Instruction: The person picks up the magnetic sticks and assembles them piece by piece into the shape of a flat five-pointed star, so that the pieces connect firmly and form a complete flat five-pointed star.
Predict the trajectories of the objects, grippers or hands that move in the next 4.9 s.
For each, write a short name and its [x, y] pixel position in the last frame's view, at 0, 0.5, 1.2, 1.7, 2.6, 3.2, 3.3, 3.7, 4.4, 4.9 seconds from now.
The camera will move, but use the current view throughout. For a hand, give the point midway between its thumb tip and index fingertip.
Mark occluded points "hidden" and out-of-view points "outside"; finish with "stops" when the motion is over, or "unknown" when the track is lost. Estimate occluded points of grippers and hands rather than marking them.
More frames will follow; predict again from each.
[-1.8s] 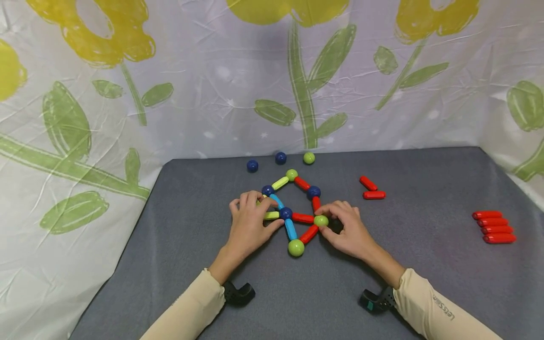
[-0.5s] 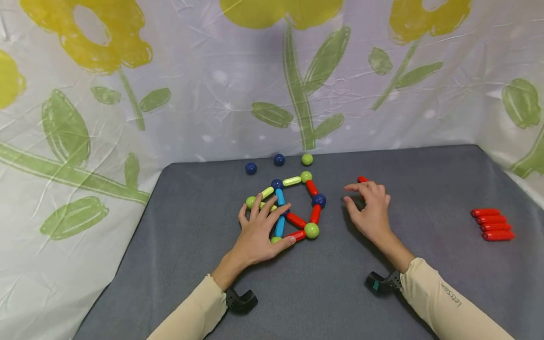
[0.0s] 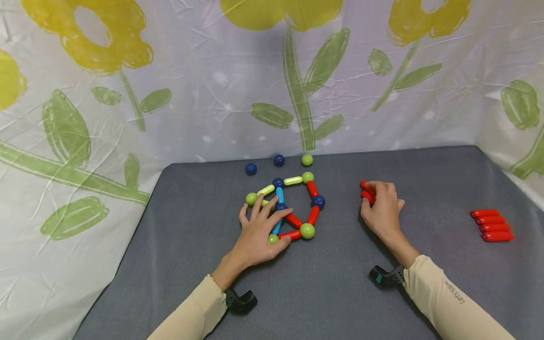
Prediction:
red magnetic stick: [368, 196] [353, 200] [322, 232] [318, 235] stops
red magnetic stick: [364, 184] [364, 184] [364, 184] [364, 184] [341, 203] [330, 212] [328, 212] [326, 214] [311, 218] [311, 218]
right hand: [357, 191] [342, 197] [310, 234] [339, 196] [335, 205] [325, 217] [324, 219] [324, 215] [327, 209] [324, 190]

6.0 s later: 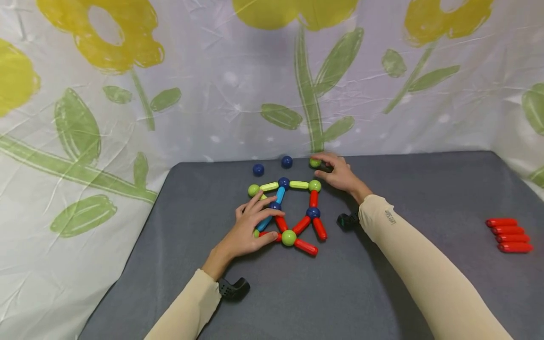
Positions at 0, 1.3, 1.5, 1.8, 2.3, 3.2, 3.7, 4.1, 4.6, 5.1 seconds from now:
magnetic stick and ball assembly: [286, 211] [286, 206] [287, 206] [286, 205] [286, 204] [290, 209] [288, 213] [288, 212] [299, 219] [299, 219]
green magnetic ball: [315, 161] [338, 195] [339, 202] [340, 217] [333, 233] [332, 237] [324, 245] [324, 245] [313, 268] [313, 268]
left hand: [275, 223] [280, 224] [280, 223] [281, 222] [281, 221] [294, 233] [299, 241] [302, 239] [304, 248] [290, 228]
right hand: [306, 165] [328, 194] [330, 201] [331, 217] [328, 233] [325, 237] [317, 244] [318, 240] [322, 225] [335, 208]

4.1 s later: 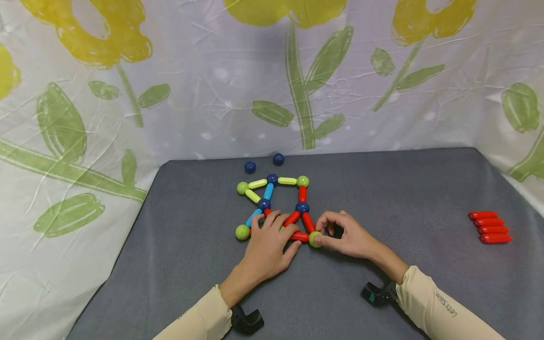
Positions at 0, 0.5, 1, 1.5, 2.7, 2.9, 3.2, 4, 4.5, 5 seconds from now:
magnetic stick and ball assembly: [280, 209] [291, 216] stops
red magnetic stick: [298, 236] [299, 248] [289, 246] stops
green magnetic ball: [315, 239] [304, 262] stops
red magnetic stick: [488, 222] [488, 222] [488, 222] [488, 222] [488, 222] [488, 222] [478, 218] [384, 204] [375, 203] [344, 220]
red magnetic stick: [483, 215] [483, 215] [483, 215] [483, 215] [483, 215] [484, 215] [474, 211] [380, 198] [376, 195] [376, 195]
left hand: [294, 235] [296, 244] [282, 225] [281, 219] [280, 224] stops
right hand: [309, 236] [314, 221] [326, 204] [329, 202] [477, 211] [476, 211] [466, 208] [377, 196] [367, 204] [337, 221]

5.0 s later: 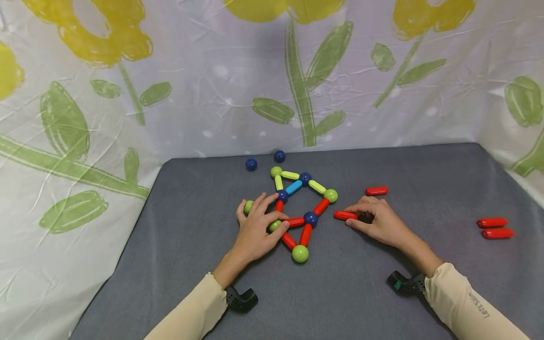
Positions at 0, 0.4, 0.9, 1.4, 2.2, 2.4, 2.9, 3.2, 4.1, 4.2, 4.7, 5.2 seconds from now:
red magnetic stick: [345, 216] [335, 222] [332, 223] stops
red magnetic stick: [377, 191] [377, 191] [377, 191] [377, 191] [377, 191] [374, 193] [367, 198] [352, 205] [342, 208] stops
right hand: [338, 218] [327, 224] [323, 226] [321, 225] [365, 190] [366, 192] [356, 199] [343, 207] [334, 211] [333, 211] [335, 213] [329, 216]

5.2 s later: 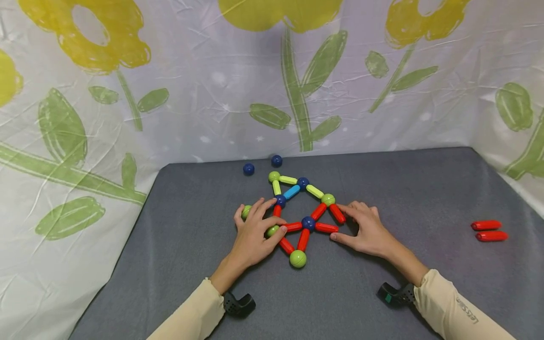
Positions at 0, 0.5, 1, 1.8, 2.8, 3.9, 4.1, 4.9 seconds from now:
magnetic stick and ball assembly: [292, 214] [292, 214] [292, 214] hidden [281, 217] [259, 221] stops
red magnetic stick: [326, 228] [327, 228] [327, 228] [327, 228] [308, 227] stops
red magnetic stick: [337, 213] [336, 214] [335, 214] [335, 215] [318, 215] stops
dark blue magnetic ball: [276, 161] [276, 161] [276, 161] [276, 161] [276, 161] [276, 161] [275, 163] [298, 169]
right hand: [326, 220] [326, 219] [325, 219] [324, 225] [326, 212] [271, 164] [267, 167] [289, 169]

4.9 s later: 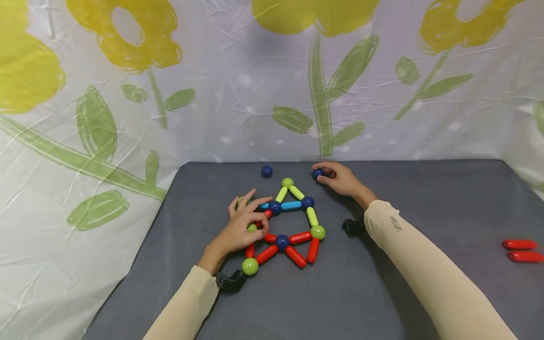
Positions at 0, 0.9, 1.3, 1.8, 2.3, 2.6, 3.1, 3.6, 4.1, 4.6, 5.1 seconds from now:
magnetic stick and ball assembly: [280, 225] [293, 218] [295, 217] [298, 216] [300, 216] [301, 217] [303, 218] [315, 228] [318, 223] [321, 223] [325, 223]
dark blue magnetic ball: [318, 174] [358, 200] [362, 214] [357, 232] [353, 236] [354, 236] [356, 239] [358, 271] stops
left hand: [260, 230] [282, 228] [283, 230] stops
right hand: [308, 173] [345, 197] [348, 212] [346, 230] [341, 236] [342, 235] [342, 228] [343, 224] [346, 224] [349, 220] [348, 213]

